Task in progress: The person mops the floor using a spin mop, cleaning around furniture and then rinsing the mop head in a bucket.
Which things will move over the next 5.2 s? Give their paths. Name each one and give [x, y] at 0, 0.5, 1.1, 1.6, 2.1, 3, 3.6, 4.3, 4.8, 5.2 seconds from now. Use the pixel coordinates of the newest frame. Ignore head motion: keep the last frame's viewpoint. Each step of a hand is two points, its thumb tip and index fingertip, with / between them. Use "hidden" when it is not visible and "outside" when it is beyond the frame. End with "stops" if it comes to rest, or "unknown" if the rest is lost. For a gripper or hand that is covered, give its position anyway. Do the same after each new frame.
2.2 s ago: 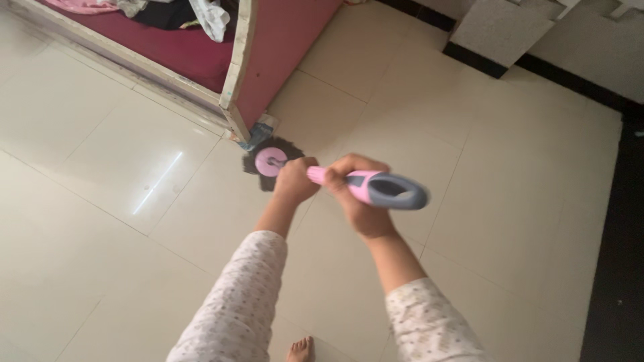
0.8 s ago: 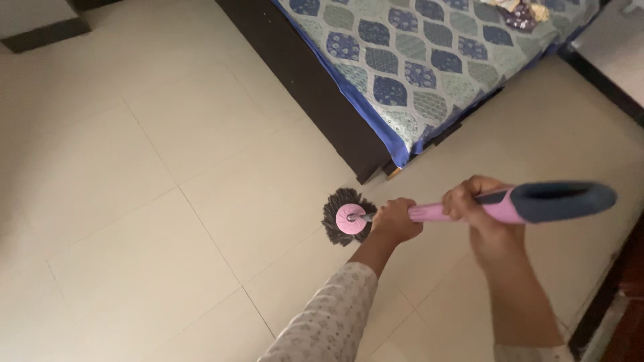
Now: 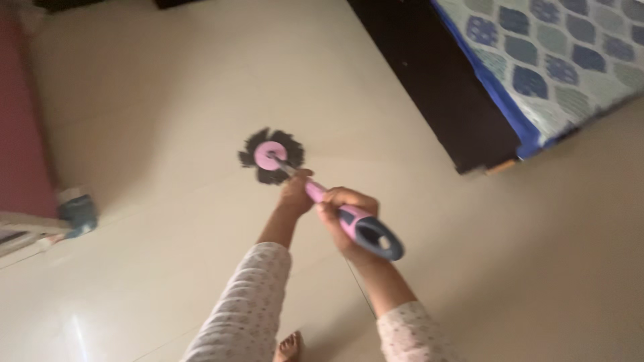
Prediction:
pink and grey spin mop: [314, 191] [321, 200] [415, 283] outside outside outside outside outside [133, 284] [173, 344]
left hand: [320, 191]/[313, 171] [328, 195]/[319, 192] [406, 268]/[405, 264] [429, 359]/[430, 352] [415, 357]/[419, 345] outside outside outside [186, 269]/[191, 261] [218, 315]/[220, 306]
right hand: [320, 202]/[326, 211] [333, 212]/[340, 227] [456, 308]/[452, 316] outside outside outside outside outside [58, 320]/[70, 332] outside

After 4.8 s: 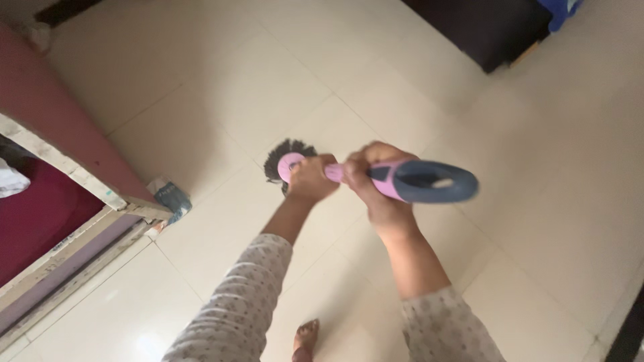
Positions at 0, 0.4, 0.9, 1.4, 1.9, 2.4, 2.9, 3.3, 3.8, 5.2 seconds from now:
pink and grey spin mop: [334, 173] [382, 215] outside outside outside outside outside outside outside outside
left hand: [342, 173]/[339, 169] [375, 210]/[370, 206] outside outside outside outside outside outside outside outside
right hand: [351, 165]/[361, 173] [419, 231]/[427, 244] outside outside outside outside outside outside outside outside

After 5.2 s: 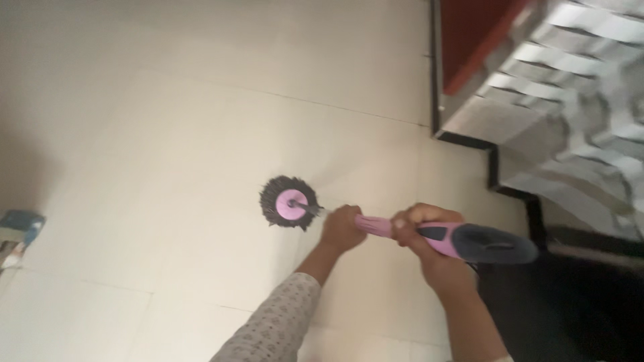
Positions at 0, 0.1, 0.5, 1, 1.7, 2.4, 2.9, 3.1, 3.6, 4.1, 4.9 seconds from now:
pink and grey spin mop: [371, 225] [421, 257] outside [420, 302] [22, 223] [153, 271] outside outside outside outside [47, 338]
left hand: [363, 225]/[360, 221] [408, 254]/[399, 250] [521, 359]/[516, 355] [409, 294]/[407, 291] [82, 210]/[86, 205] [190, 256]/[187, 255] outside outside [272, 360]/[270, 355] [5, 323]/[14, 315] [109, 303]/[103, 301]
right hand: [395, 228]/[402, 234] [457, 269]/[461, 279] outside [458, 317]/[458, 332] outside [102, 298]/[107, 307] outside outside outside outside outside

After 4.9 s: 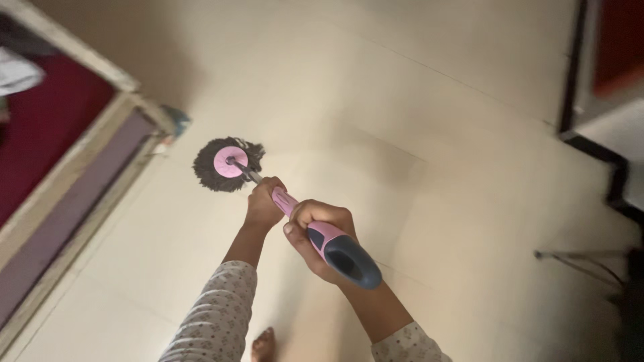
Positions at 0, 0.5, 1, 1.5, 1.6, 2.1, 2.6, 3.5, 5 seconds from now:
pink and grey spin mop: [284, 201] [523, 284] outside outside [583, 332] [328, 167] [221, 184] [584, 343] [193, 259]
left hand: [289, 197]/[284, 194] [491, 266]/[486, 259] outside [573, 348]/[568, 345] [540, 316]/[535, 312] [331, 166]/[329, 161] [244, 181]/[238, 179] [543, 330]/[528, 321] [223, 242]/[214, 240]
right hand: [288, 226]/[305, 238] [590, 336]/[600, 346] outside outside outside [341, 175]/[347, 181] [205, 194]/[221, 204] outside [172, 307]/[193, 313]

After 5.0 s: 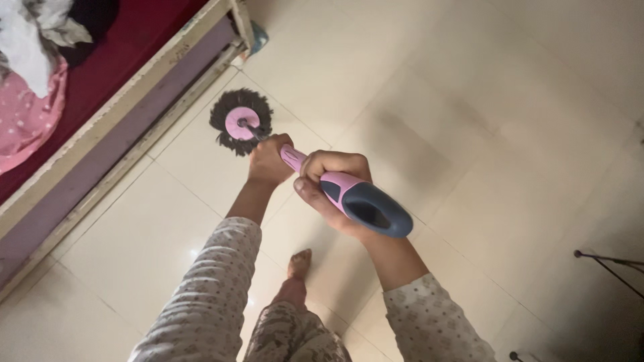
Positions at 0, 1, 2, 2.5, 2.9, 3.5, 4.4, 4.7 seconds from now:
pink and grey spin mop: [293, 158] outside [149, 215] [278, 280] outside outside outside outside
left hand: [303, 155]/[293, 152] [470, 321]/[462, 309] [186, 193]/[182, 184] [299, 254]/[290, 243] outside outside outside outside
right hand: [302, 184]/[321, 193] outside [84, 276]/[98, 280] [261, 359]/outside outside outside outside outside

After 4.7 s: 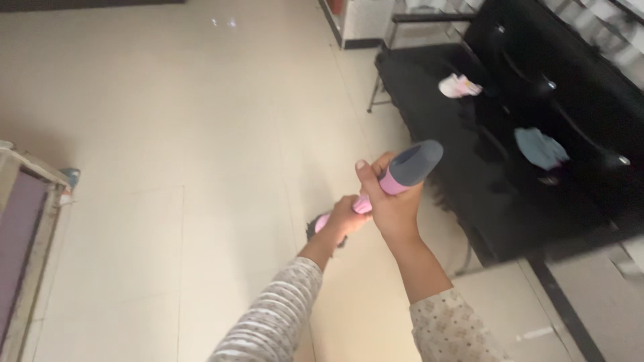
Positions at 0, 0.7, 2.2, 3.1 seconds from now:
pink and grey spin mop: [362, 205] [513, 360] outside hidden
left hand: [375, 213]/[365, 207] [480, 350]/[477, 332] outside outside
right hand: [361, 163]/[377, 182] [610, 357]/outside unknown

